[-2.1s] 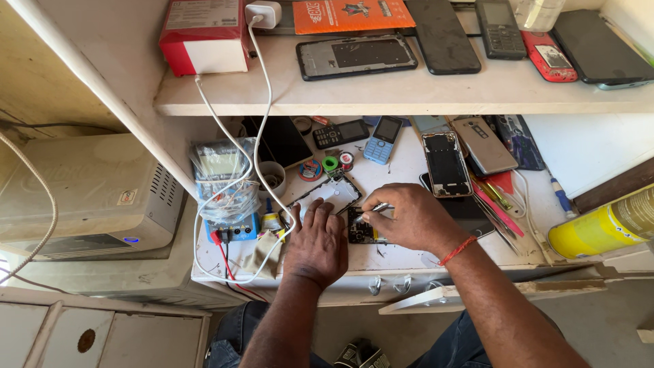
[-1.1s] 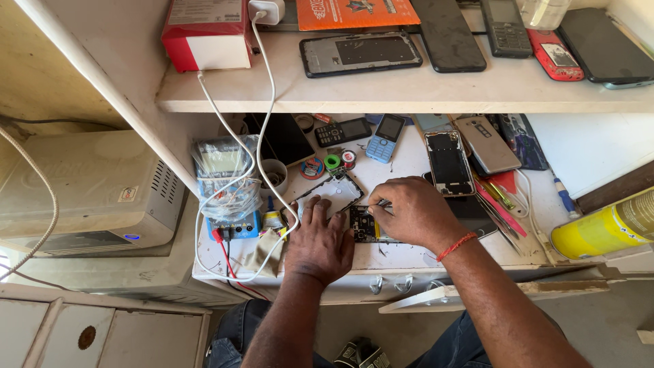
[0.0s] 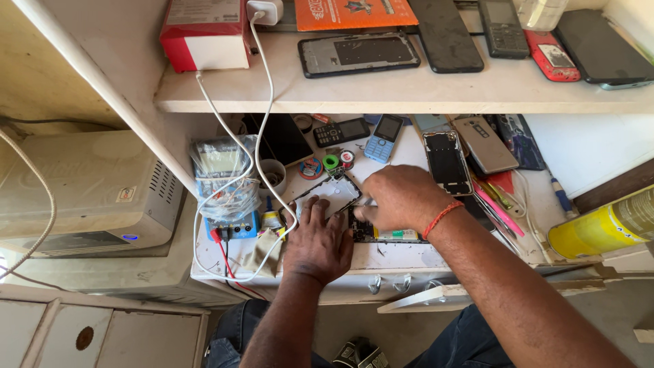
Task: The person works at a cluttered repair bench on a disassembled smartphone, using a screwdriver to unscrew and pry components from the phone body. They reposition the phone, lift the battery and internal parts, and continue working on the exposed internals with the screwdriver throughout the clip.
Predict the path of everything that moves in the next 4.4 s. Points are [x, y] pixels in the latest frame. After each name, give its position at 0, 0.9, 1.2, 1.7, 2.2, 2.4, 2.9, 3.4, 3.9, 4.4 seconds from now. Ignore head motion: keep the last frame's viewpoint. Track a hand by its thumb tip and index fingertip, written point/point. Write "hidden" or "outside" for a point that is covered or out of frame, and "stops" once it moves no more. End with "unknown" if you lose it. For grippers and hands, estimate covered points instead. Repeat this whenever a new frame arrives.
left hand: [348, 236]/[338, 219] [343, 241]/[335, 214] [337, 235]/[337, 214] [336, 235]/[338, 214] [333, 231]/[336, 210] [332, 229]/[333, 206] [333, 230]/[337, 207] [343, 249]/[334, 205] [337, 228]/[333, 215] [342, 226]/[333, 214]
right hand: [364, 216]/[373, 204] [361, 208]/[359, 198] [361, 205]/[358, 198] [362, 210]/[362, 198] [364, 210]/[367, 204] [366, 208]/[358, 201] [362, 210]/[367, 203] [363, 207]/[364, 201] [364, 209]/[360, 202] [361, 203]/[368, 199]

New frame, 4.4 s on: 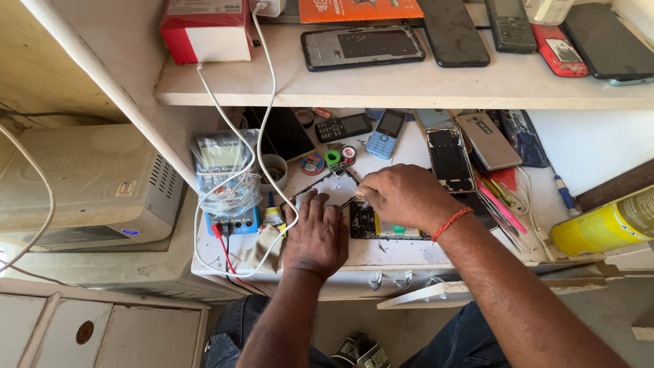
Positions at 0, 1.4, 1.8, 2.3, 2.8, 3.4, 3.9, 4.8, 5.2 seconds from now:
silver precision screwdriver: [362, 198] [374, 195] [375, 194] [373, 196] [374, 200] [386, 191] [393, 199] stops
left hand: [343, 222]/[334, 210] [341, 225]/[334, 204] [346, 225]/[334, 204] [348, 226]/[335, 204] [348, 226]/[334, 204] [348, 225]/[337, 204] [347, 223]/[338, 203] [347, 230]/[354, 210] [348, 234]/[353, 215]
right hand: [362, 199]/[370, 195] [366, 203]/[369, 200] [369, 201]/[372, 200] [367, 204]/[370, 202] [379, 210]/[374, 210] [381, 198]/[376, 196] [388, 202]/[388, 199] stops

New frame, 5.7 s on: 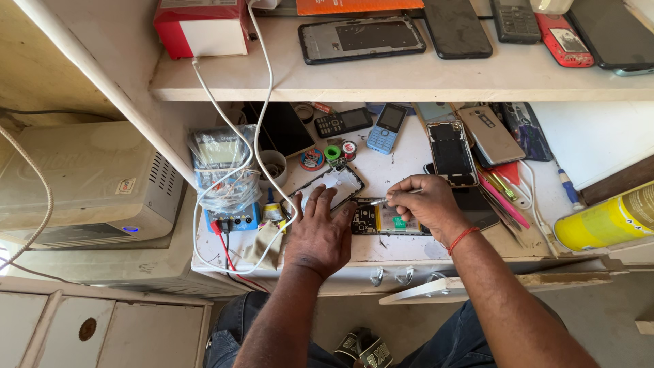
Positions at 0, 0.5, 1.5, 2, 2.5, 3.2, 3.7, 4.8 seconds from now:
silver precision screwdriver: [396, 196] [383, 202] [387, 189] [387, 188] [378, 184] [363, 187] [361, 188] [366, 185]
left hand: [346, 225]/[351, 203] [335, 227]/[336, 202] [341, 228]/[342, 209] stops
right hand: [391, 200]/[390, 197] [376, 206]/[376, 203] [383, 189]/[384, 186] [381, 189]/[382, 186] [370, 184]/[383, 182] [366, 193]/[363, 190] [364, 192]/[354, 185] [364, 193]/[359, 190]

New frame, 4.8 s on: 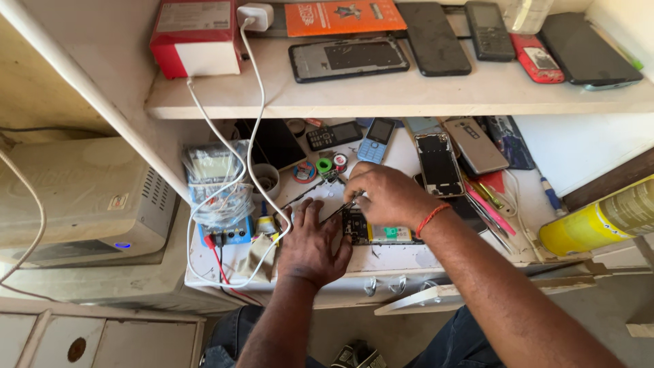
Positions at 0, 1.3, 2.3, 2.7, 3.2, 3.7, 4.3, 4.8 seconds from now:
right hand: [356, 204]/[351, 201] [352, 197]/[352, 158] [355, 192]/[357, 158] [361, 192]/[362, 156] [352, 197]/[361, 157] [359, 195]/[361, 156] [355, 192]/[361, 159] [359, 195]/[365, 155]

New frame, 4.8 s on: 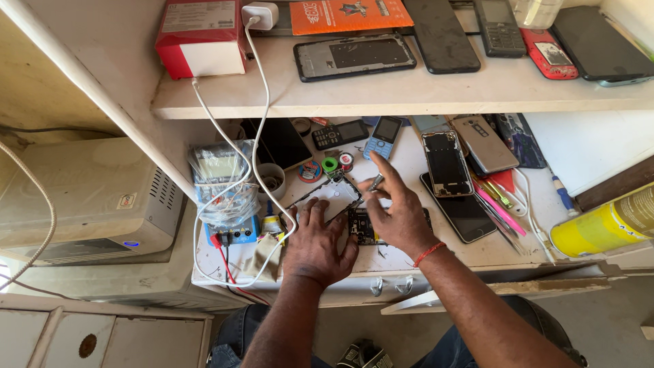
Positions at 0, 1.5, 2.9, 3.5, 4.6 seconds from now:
silver precision screwdriver: [372, 187] [386, 189] [373, 196] [373, 197] [401, 189]
left hand: [353, 241]/[342, 217] [352, 237]/[336, 210] [348, 234]/[334, 211] [340, 228]/[333, 216] [353, 239]/[333, 215]
right hand: [365, 194]/[371, 154] [383, 189]/[398, 162] [368, 196]/[383, 167] [366, 199]/[380, 169] [398, 191]/[414, 159]

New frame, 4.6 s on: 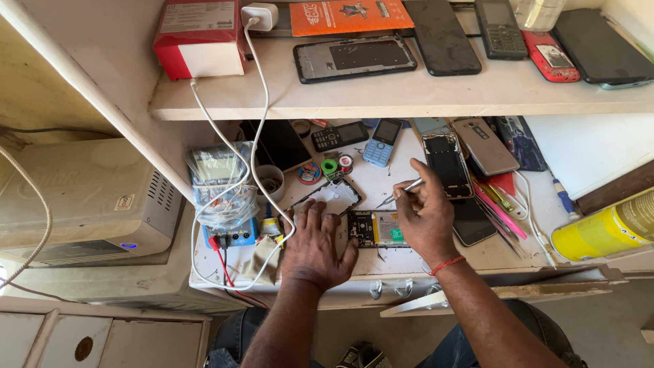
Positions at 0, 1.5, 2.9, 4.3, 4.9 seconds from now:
silver precision screwdriver: [402, 191] [359, 217] [364, 213] [365, 209] [367, 218]
right hand: [398, 194]/[414, 161] [355, 226]/[346, 195] [361, 224]/[356, 186] [360, 222]/[362, 175] [358, 224]/[359, 215]

